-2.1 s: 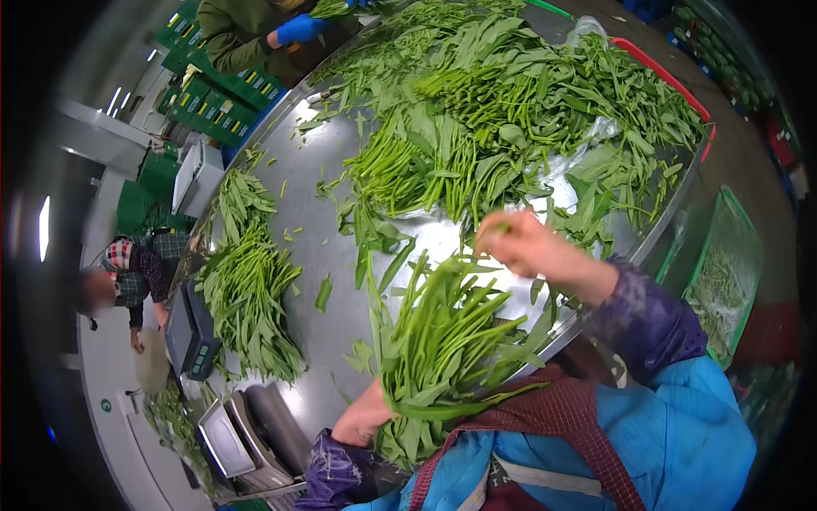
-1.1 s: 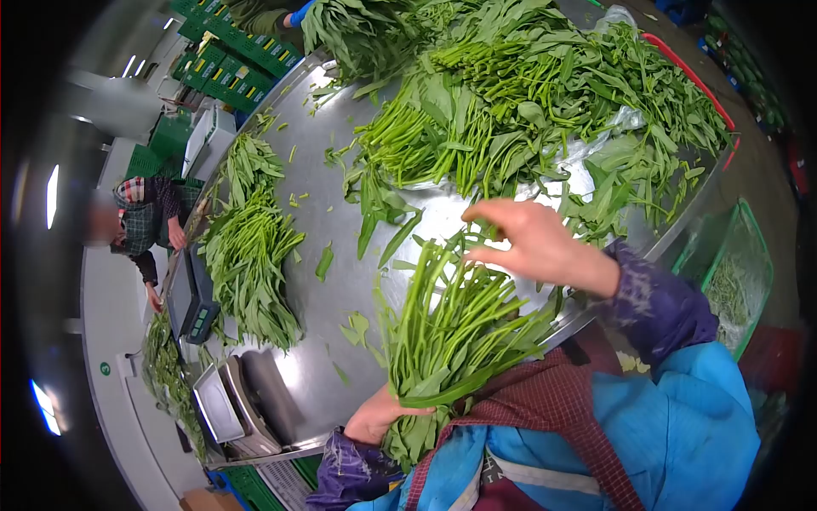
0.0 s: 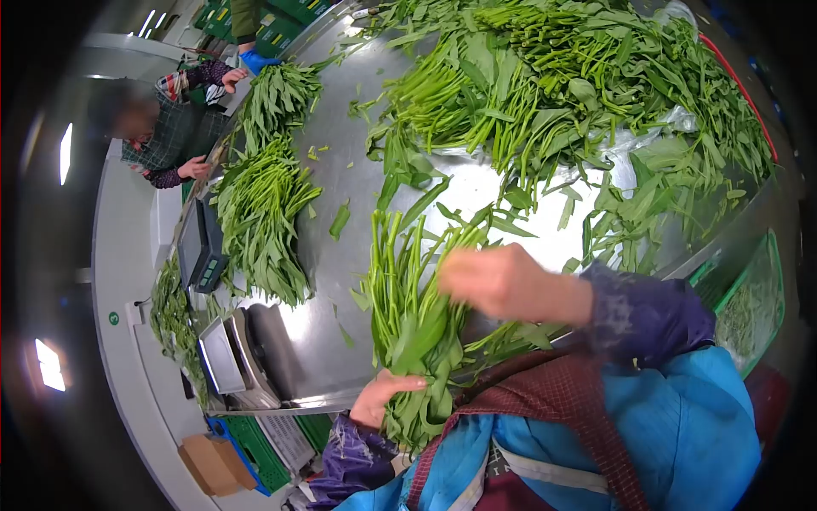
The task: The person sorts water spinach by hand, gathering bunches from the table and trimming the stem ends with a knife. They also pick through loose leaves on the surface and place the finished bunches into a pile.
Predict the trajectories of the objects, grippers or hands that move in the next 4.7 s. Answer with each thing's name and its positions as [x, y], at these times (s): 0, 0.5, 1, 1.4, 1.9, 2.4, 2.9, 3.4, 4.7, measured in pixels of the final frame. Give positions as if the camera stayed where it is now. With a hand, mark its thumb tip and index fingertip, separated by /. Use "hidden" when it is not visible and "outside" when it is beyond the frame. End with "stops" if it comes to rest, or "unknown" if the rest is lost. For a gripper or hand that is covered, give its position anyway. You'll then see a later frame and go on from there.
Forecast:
water spinach bunch: [419, 330] [413, 331] [396, 329] [412, 321] [379, 327] [392, 338] [393, 341] [377, 319] [393, 321]
left hand: [421, 381]/[426, 359] [422, 388]/[424, 360] [396, 388]/[397, 351] [415, 389]/[409, 348] [374, 387]/[382, 353] [388, 402]/[384, 367] [373, 377]/[384, 349] [374, 387]/[378, 348] [400, 389]/[395, 345]
right hand: [463, 288]/[457, 282] [467, 289]/[478, 247] [559, 139]/[549, 151] [471, 297]/[463, 284] [525, 236]/[515, 223] [509, 220]/[510, 219] [493, 255]/[489, 236] [524, 335]/[482, 290] [466, 282]/[470, 251]

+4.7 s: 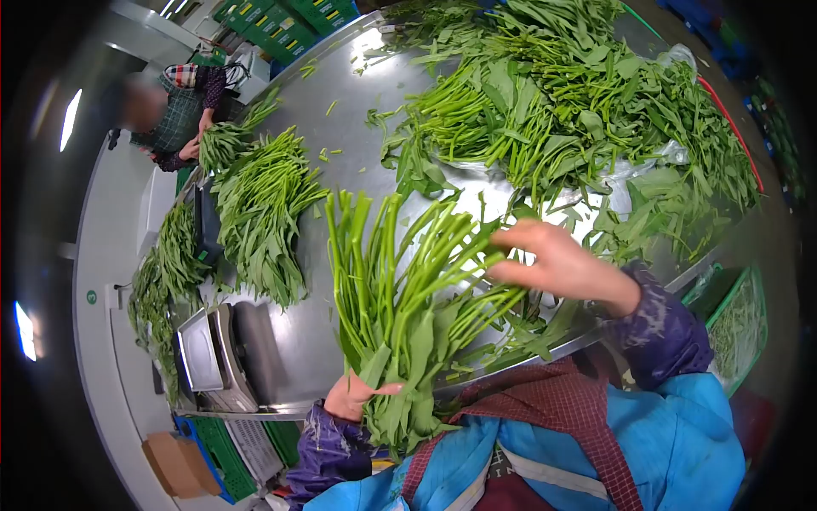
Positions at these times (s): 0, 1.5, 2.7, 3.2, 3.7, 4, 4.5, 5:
water spinach bunch: [402, 319] [416, 367] [430, 283] [427, 290] [428, 293] [425, 286] [423, 290] [411, 288]
left hand: [408, 388]/[401, 346] [364, 356]/[394, 328] [422, 341]/[441, 325] [438, 343]/[439, 323] [434, 339]/[456, 326] [446, 346]/[448, 332] [445, 348]/[453, 336] [440, 345]/[441, 335]
right hand: [494, 271]/[495, 246] [499, 360]/[461, 356] [462, 327]/[454, 321] [466, 343]/[459, 323] [466, 329]/[463, 326] [464, 344]/[455, 329] [478, 326]/[470, 325] [462, 332]/[464, 336]

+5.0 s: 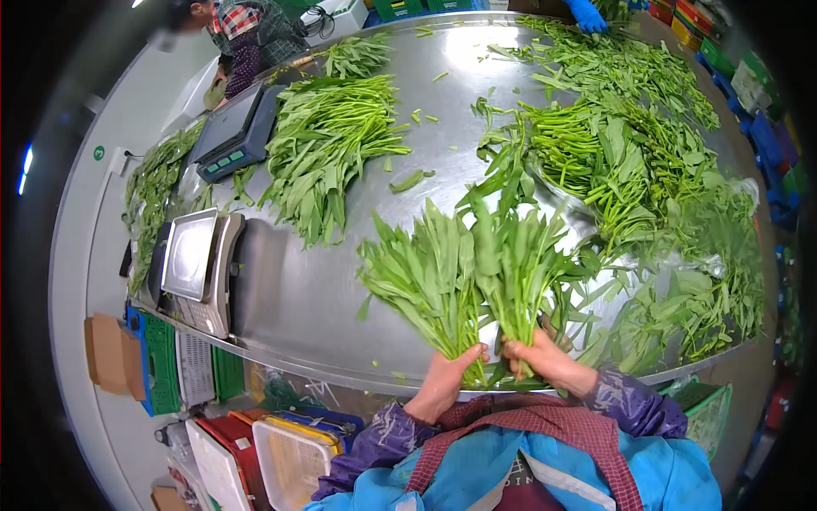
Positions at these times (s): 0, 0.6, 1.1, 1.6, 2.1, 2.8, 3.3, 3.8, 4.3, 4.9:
water spinach bunch: [472, 281] [485, 288] [488, 278] [477, 262] [468, 253] [461, 262] [453, 257] [459, 255] [455, 252] [428, 257]
left hand: [478, 348]/[480, 338] [502, 361]/[515, 355] [515, 369]/[522, 352] [508, 334]/[501, 311] [500, 332]/[496, 306] [470, 330]/[473, 310] [512, 311]/[505, 293] [508, 321]/[501, 298] [500, 317]/[494, 302] [472, 308]/[465, 292]
right hand: [506, 343]/[503, 348] [503, 376]/[494, 368] [520, 378]/[524, 381] [462, 386]/[458, 358] [471, 342]/[472, 317] [470, 339]/[468, 326] [496, 291]/[498, 270] [485, 290]/[486, 282] [478, 297]/[484, 288] [563, 341]/[578, 332]

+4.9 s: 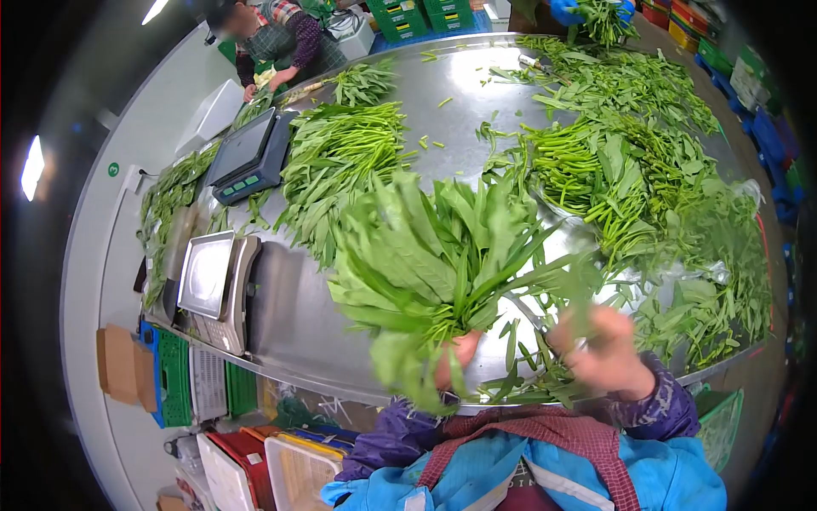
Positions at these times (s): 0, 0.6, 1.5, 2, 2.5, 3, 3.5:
water spinach bunch: [437, 278] [476, 286] [517, 277] [435, 267] [436, 260] [429, 268] [418, 275]
left hand: [479, 326]/[472, 311] [496, 363]/[491, 340] [519, 369]/[530, 355] [440, 310]/[453, 304] [440, 308]/[439, 293] [406, 304]/[415, 293] [389, 308]/[408, 304]
right hand: [557, 352]/[571, 344] [489, 367]/[484, 332] [513, 345]/[523, 371] [523, 338]/[518, 324] [528, 339]/[520, 329] [531, 340]/[526, 332] [533, 336]/[528, 326]

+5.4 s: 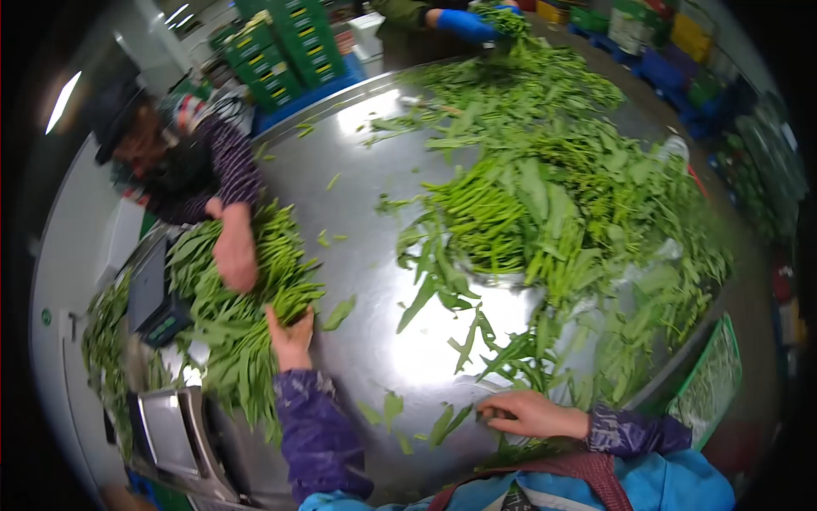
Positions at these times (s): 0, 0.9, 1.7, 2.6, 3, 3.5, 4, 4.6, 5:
broad-leaved water spinach bunch: hidden [680, 200] [680, 200] [669, 198] [705, 197] [760, 216] hidden [484, 432] [389, 431]
left hand: [271, 304]/[283, 297] [441, 384]/[441, 371] [455, 392]/[454, 384] [463, 399]/[461, 388] [464, 395]/[460, 385] [480, 387]/[475, 377] [664, 391]/[624, 294] [369, 409]/[374, 374] [290, 440]/[299, 403]
right hand: [492, 422]/[483, 408] [633, 231]/[637, 187] [615, 223]/[608, 192] [619, 228]/[607, 199] [657, 229]/[657, 208] [772, 208]/[757, 185] [691, 404]/[677, 280] [591, 373]/[585, 370] [527, 431]/[532, 415]

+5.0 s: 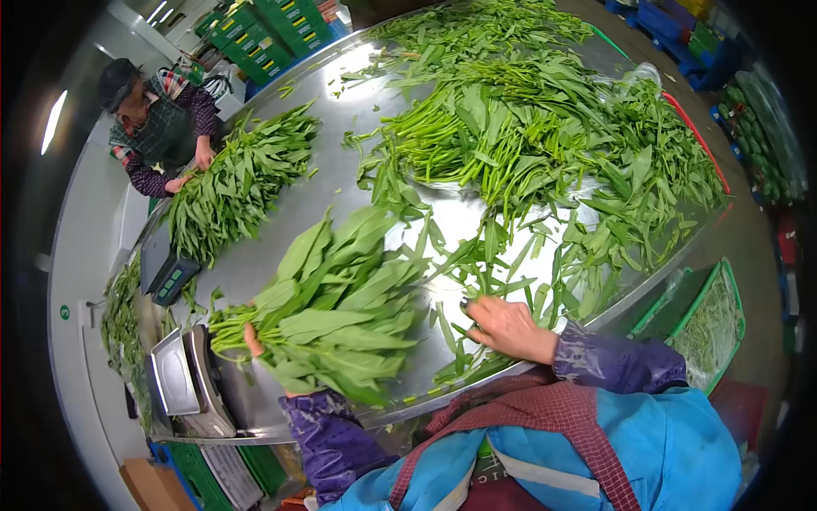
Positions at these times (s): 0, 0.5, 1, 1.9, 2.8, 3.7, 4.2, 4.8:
broad-leaved water spinach bunch: [325, 313] [327, 319] [453, 322] [451, 349] [415, 315] [423, 272] [412, 302] [379, 304]
wooden-handled knife: [466, 304] [519, 264] [572, 221] [543, 269] [589, 244] stops
left hand: [248, 325]/[259, 296] [233, 292]/[251, 270] [454, 303]/[459, 286] [470, 318]/[470, 302] [428, 242]/[420, 225] [474, 334]/[463, 317] [384, 349]/[374, 326] [364, 359]/[355, 338]
right hand: [475, 336]/[478, 318] [505, 343]/[504, 334] [596, 261]/[596, 232] [549, 283]/[548, 268] [491, 320]/[483, 242] [454, 278]/[441, 266] [480, 372]/[469, 351] [503, 306]/[498, 294]

